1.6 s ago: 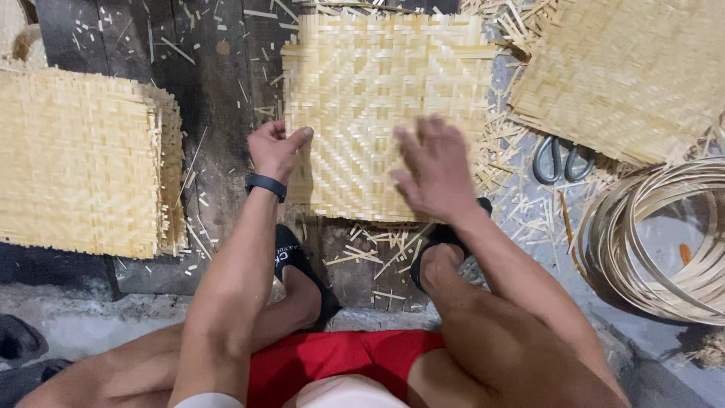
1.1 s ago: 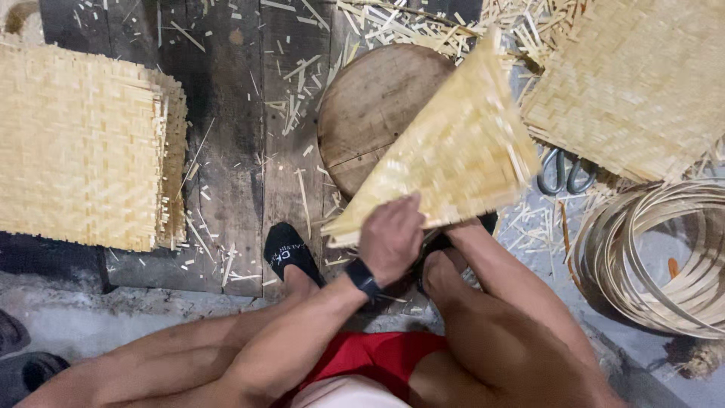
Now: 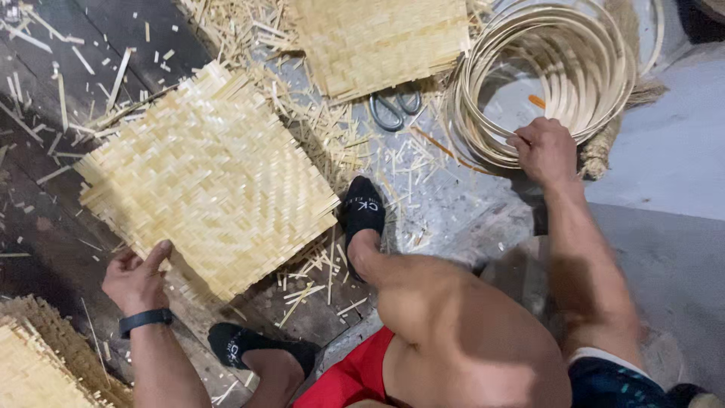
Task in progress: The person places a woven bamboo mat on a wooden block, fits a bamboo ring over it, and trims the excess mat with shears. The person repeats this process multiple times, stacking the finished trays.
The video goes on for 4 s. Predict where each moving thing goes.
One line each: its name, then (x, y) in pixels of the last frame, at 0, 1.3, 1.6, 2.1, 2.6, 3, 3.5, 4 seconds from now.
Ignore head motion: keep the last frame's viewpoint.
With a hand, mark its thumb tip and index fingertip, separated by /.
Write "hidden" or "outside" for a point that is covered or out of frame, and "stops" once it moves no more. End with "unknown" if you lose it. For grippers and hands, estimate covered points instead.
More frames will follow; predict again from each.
bamboo ring: (546, 70) (342, 10) (265, 89) (226, 152) (248, 187) (200, 124) (214, 158) (225, 169)
left hand: (165, 243)/(139, 249) (130, 113)/(179, 78) (69, 149)/(116, 154) (8, 182)/(53, 195) (108, 217)/(165, 224) (52, 228)/(105, 239) (139, 213)/(117, 203) (160, 214)/(145, 206)
right hand: (511, 137)/(517, 139) outside outside outside/(296, 43) (343, 56)/(372, 100) (331, 19)/(308, 52) (285, 106)/(280, 88) (286, 119)/(282, 107)

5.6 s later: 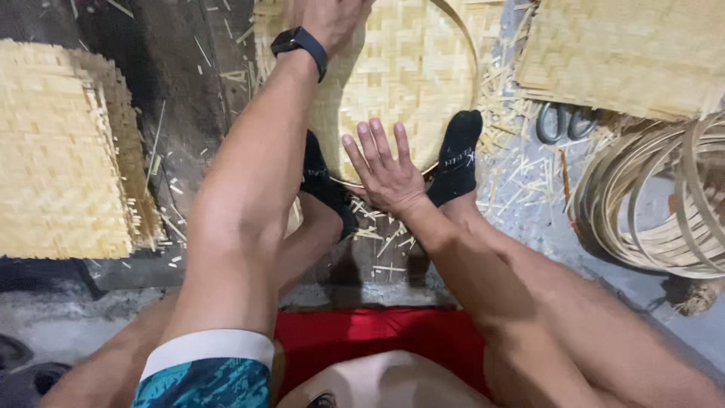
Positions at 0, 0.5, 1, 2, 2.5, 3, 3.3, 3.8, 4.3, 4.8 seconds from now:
woven bamboo mat: (385, 85) (381, 89) (381, 89) (370, 93) (382, 82) (377, 92) (377, 92) (379, 45) (378, 95) (378, 115)
bamboo ring: (387, 88) (384, 85) (381, 89) (379, 88) (382, 84) (378, 97) (378, 97) (383, 53) (378, 98) (378, 118)
round wooden block: hidden hidden hidden hidden hidden hidden hidden hidden (378, 101) (376, 120)
right hand: (346, 183)/(346, 131) (412, 3)/outside outside/(447, 34) outside/(329, 4) (339, 180)/(324, 147) (510, 96)/(506, 77) (518, 95)/(530, 77) (545, 45)/(488, 49) (452, 83)/(467, 65) (390, 119)/(387, 69)

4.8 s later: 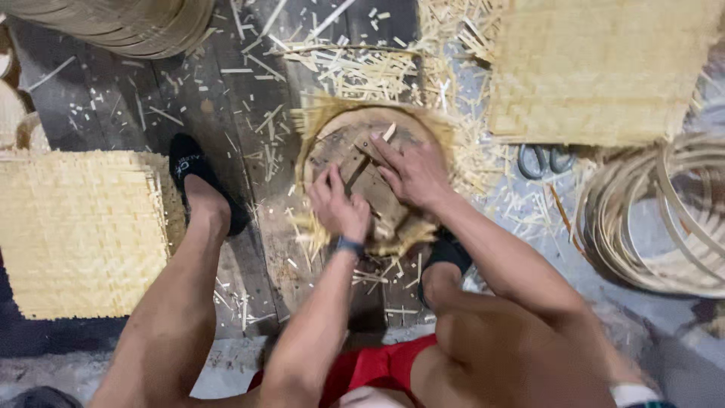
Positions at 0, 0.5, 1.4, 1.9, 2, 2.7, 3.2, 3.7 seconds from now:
metal shears: (546, 159) (542, 159) (503, 199) (467, 162) (467, 151) (474, 146) (462, 141) (455, 139)
left hand: (350, 196)/(332, 162) (406, 155)/(344, 145) (416, 202)/(405, 146) (418, 203)/(409, 148) (419, 204)/(409, 148) (395, 226)/(416, 173) (414, 196)/(378, 156) (415, 213)/(387, 164)
right hand: (382, 174)/(371, 136) (521, 166)/(557, 151) (492, 223)/(510, 219) (478, 180)/(497, 173) (471, 167)/(498, 156) (469, 153)/(496, 145) (480, 143)/(494, 133) (468, 139)/(488, 132)

